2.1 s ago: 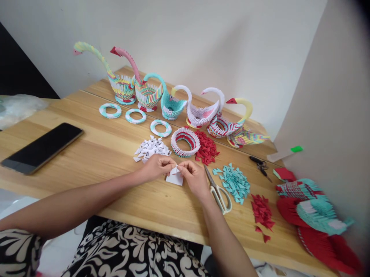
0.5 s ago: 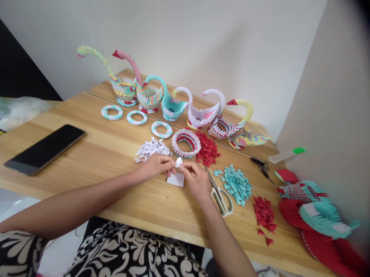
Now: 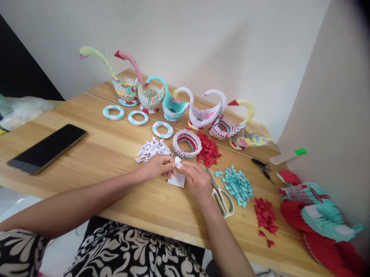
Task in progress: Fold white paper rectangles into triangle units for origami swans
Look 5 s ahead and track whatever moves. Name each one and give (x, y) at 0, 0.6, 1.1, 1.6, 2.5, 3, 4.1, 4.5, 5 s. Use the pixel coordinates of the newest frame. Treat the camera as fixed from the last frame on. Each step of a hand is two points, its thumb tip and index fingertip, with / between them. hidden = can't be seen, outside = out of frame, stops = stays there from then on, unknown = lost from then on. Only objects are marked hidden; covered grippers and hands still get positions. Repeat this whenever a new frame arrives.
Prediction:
small folded white paper piece: (178, 162) (178, 163) (180, 165) (180, 165) (182, 167) (179, 163) (179, 164) (181, 170) (182, 168)
left hand: (180, 165)/(175, 171) (178, 167)/(175, 170) (178, 170)/(176, 174) (181, 170)/(176, 174) (181, 170)/(177, 175) (178, 165)/(175, 171) (179, 168)/(175, 173) (180, 173)/(174, 178) (179, 169)/(175, 174)
right hand: (185, 169)/(177, 169) (184, 168)/(180, 170) (183, 168)/(183, 170) (183, 167)/(184, 162) (182, 166)/(184, 172) (181, 167)/(182, 169) (181, 167)/(181, 163) (188, 164)/(180, 170) (192, 161)/(183, 165)

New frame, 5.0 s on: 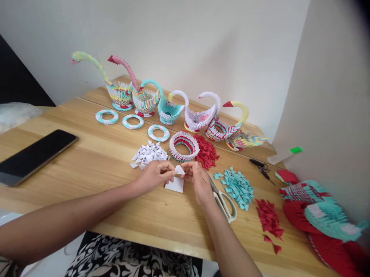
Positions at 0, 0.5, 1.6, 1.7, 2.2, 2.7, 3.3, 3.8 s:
right hand: (190, 163)/(180, 168) (183, 172)/(177, 168) (183, 168)/(181, 176) (183, 168)/(181, 176) (180, 170)/(180, 174) (185, 169)/(183, 168) (182, 173)/(174, 176) (180, 171)/(179, 170)

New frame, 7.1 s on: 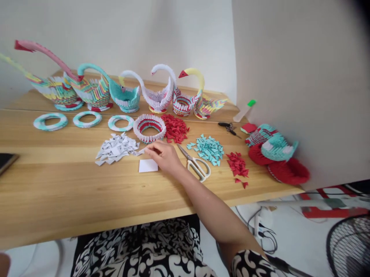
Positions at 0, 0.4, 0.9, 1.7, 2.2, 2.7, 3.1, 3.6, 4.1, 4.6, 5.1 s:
right hand: (147, 150)/(145, 153) (146, 151)/(144, 154) (145, 152)/(143, 155) (145, 150)/(145, 153) (144, 150)/(145, 153) (144, 151)/(145, 154) (143, 153)/(144, 156) stops

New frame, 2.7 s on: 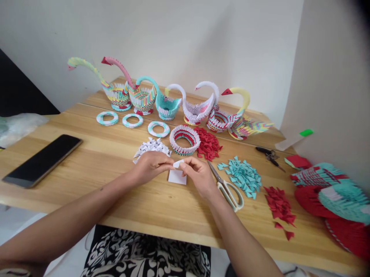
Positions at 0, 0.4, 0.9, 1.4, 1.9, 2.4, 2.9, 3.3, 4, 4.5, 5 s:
left hand: (176, 165)/(174, 167) (176, 167)/(175, 168) (176, 167)/(168, 174) (176, 165)/(172, 169) (174, 164)/(170, 170) (174, 164)/(169, 171) (174, 164)/(172, 168) (172, 160)/(168, 170) (173, 164)/(169, 169) (175, 164)/(173, 169) (176, 167)/(174, 172)

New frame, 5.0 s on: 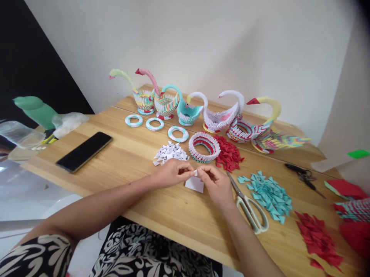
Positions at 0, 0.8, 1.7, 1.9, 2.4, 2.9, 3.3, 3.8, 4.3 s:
left hand: (195, 173)/(192, 178) (195, 175)/(192, 181) (196, 172)/(189, 177) (196, 170)/(190, 177) (190, 169)/(199, 172) (195, 175)/(194, 179) (195, 173)/(191, 177) stops

